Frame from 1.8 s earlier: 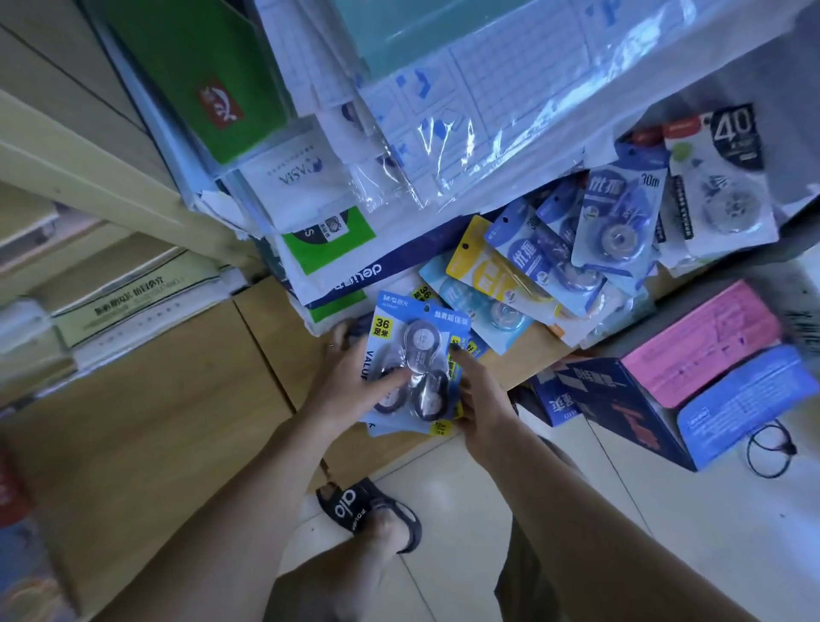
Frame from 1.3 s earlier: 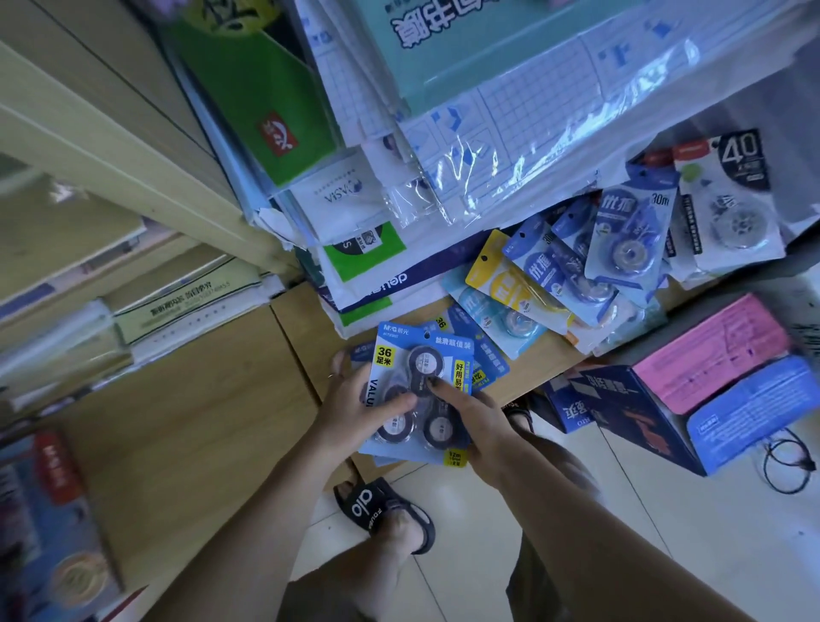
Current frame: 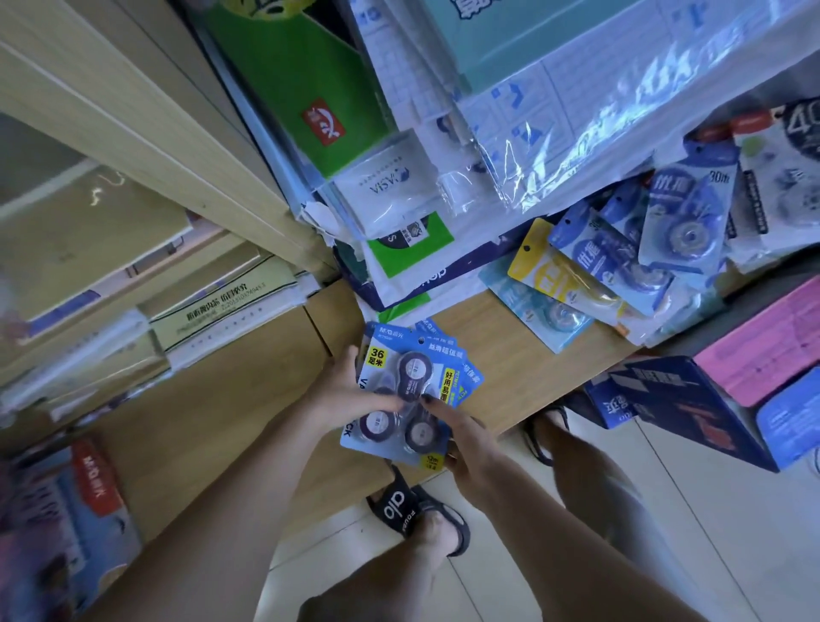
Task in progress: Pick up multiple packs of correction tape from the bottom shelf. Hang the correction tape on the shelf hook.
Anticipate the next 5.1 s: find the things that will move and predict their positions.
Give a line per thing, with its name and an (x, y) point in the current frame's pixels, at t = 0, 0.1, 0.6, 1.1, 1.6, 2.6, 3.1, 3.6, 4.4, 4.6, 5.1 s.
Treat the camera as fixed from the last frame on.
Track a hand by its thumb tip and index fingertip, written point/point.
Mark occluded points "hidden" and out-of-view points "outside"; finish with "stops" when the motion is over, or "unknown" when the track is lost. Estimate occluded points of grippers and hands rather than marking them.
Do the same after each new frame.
stack of blue three-piece correction tape value packs: (405, 398) (411, 401) (508, 436) hidden hidden hidden hidden hidden hidden hidden hidden
left hand: (408, 402)/(365, 359) (417, 404)/(370, 356) (544, 484)/(420, 352) unknown
right hand: (415, 405)/(421, 410) (420, 410)/(427, 408) (523, 464)/(524, 364) unknown

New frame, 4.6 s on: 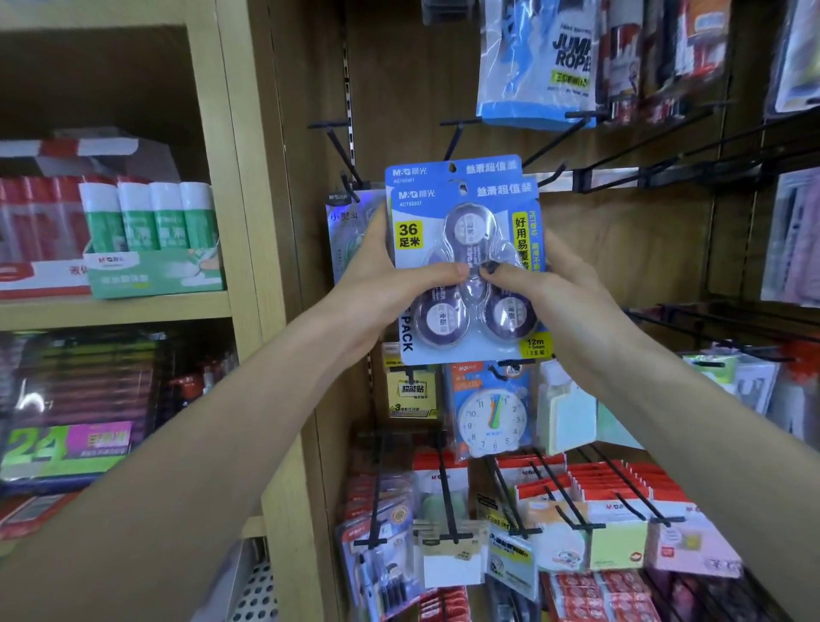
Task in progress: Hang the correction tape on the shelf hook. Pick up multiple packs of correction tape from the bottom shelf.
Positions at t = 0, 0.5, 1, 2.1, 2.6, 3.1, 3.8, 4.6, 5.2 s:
stack of blue three-piece correction tape value packs: (466, 263) (462, 266) (467, 277) (457, 246) stops
left hand: (462, 284)/(432, 216) (463, 266)/(397, 200) (463, 286)/(407, 240) (445, 245)/(405, 206) (440, 257)/(401, 210) (468, 405)/(448, 345) outside outside outside
right hand: (485, 272)/(485, 231) (472, 268)/(476, 249) (476, 281)/(483, 250) (472, 242)/(486, 210) (468, 257)/(494, 212) (543, 356)/(576, 306) outside outside outside

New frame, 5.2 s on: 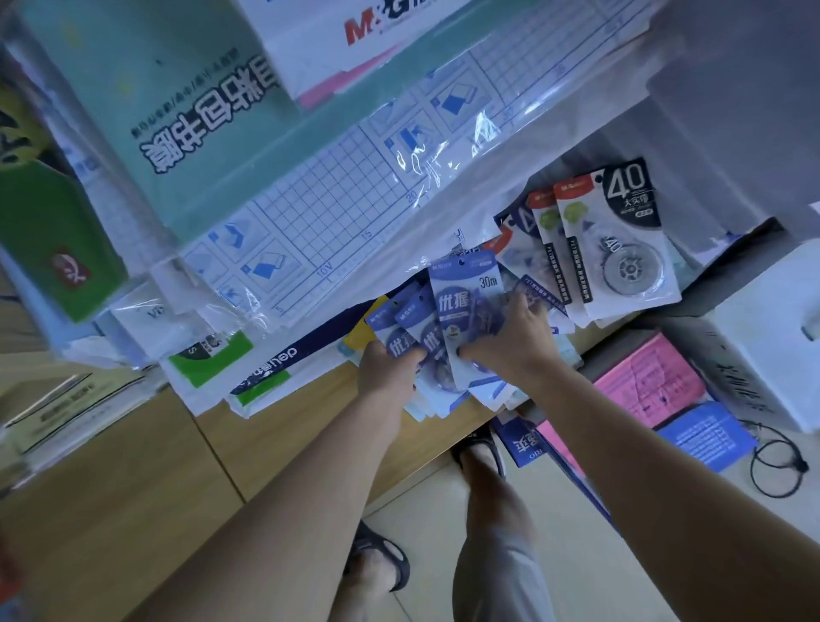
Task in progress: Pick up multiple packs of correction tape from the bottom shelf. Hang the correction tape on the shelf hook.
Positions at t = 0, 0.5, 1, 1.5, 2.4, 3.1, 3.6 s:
bunch of blue and yellow 30m correction tape packs: (448, 331) (406, 353) (363, 368) (357, 410) hidden hidden hidden
left hand: (424, 351)/(405, 358) (393, 359)/(363, 352) (378, 352)/(372, 361) (373, 405)/(359, 384) unknown
right hand: (462, 352)/(501, 303) (406, 380)/(451, 321) (350, 415)/(391, 347) (341, 478)/(375, 399) unknown

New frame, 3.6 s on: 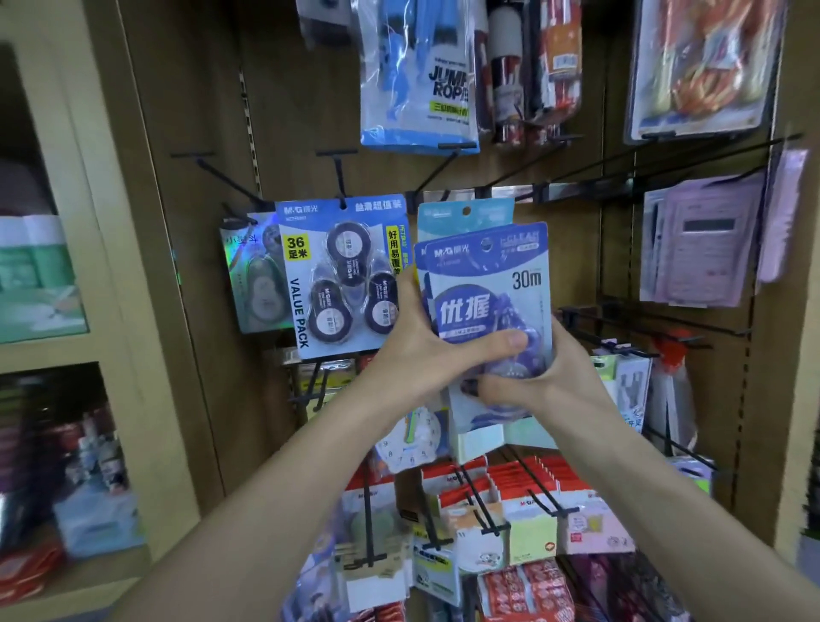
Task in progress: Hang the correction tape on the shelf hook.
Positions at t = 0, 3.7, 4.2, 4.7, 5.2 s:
bunch of blue and yellow 30m correction tape packs: (487, 321) (502, 271) (503, 288) (511, 287) (510, 284)
left hand: (516, 348)/(448, 270) (504, 255)/(462, 245) (491, 276)/(450, 243) (505, 274)/(459, 235) (497, 273)/(431, 251)
right hand: (480, 392)/(490, 323) (498, 319)/(478, 291) (492, 330)/(474, 303) (498, 326)/(483, 301) (497, 312)/(481, 299)

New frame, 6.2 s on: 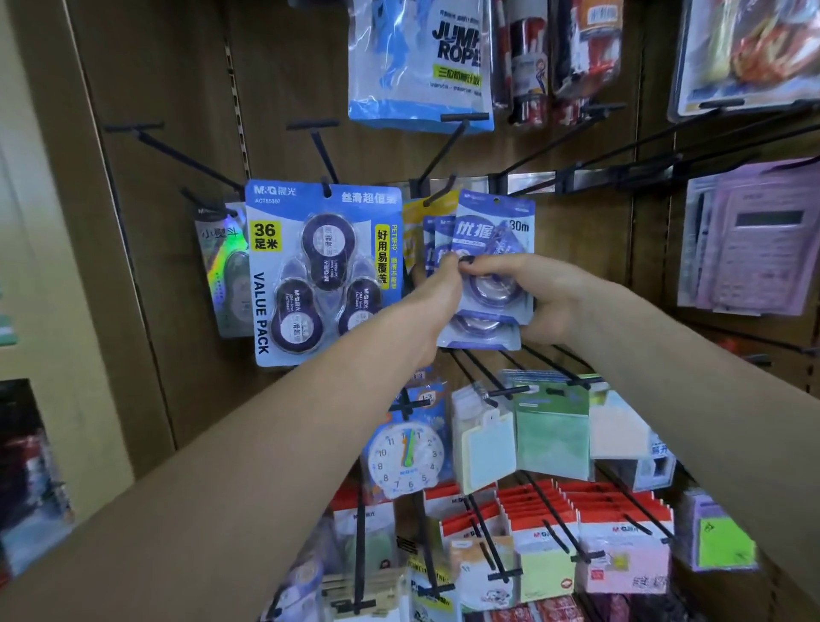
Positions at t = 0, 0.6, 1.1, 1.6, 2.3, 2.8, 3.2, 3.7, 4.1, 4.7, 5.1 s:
bunch of blue and yellow 30m correction tape packs: (488, 267) (527, 279) (518, 290) (512, 292) (477, 271) (524, 270) (515, 283) (498, 268) (491, 264) (495, 272) (479, 261)
left hand: (458, 245)/(437, 265) (499, 285)/(479, 288) (491, 301)/(465, 289) (484, 279)/(438, 268) (467, 280)/(456, 290) (501, 319)/(479, 300) (488, 330)/(456, 288) (464, 302)/(435, 268) (462, 293)/(431, 263) (465, 299)/(434, 277) (476, 265)/(424, 263)
right hand: (451, 274)/(451, 277) (514, 312)/(492, 315) (505, 331)/(493, 295) (497, 305)/(482, 298) (448, 272)/(448, 284) (502, 283)/(480, 295) (501, 319)/(482, 301) (489, 299)/(480, 278) (487, 293)/(478, 277) (488, 295)/(479, 298) (461, 275)/(461, 283)

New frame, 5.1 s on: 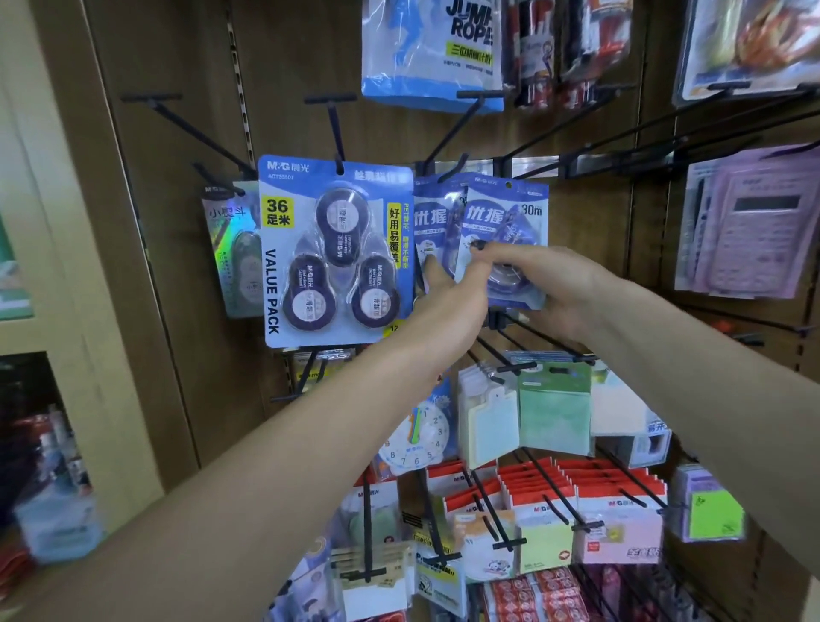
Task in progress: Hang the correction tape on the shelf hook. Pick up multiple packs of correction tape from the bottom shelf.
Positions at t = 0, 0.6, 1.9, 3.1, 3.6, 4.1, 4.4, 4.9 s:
bunch of blue and yellow 30m correction tape packs: (492, 239) (496, 250) (474, 240) (450, 258) hidden hidden hidden hidden
left hand: (487, 244)/(432, 244) (492, 247)/(474, 269) (457, 230)/(445, 238) (519, 357)/(518, 359) outside outside outside outside
right hand: (470, 255)/(469, 264) (483, 277)/(480, 274) (486, 281)/(485, 260) (576, 313)/(590, 291) outside outside outside outside

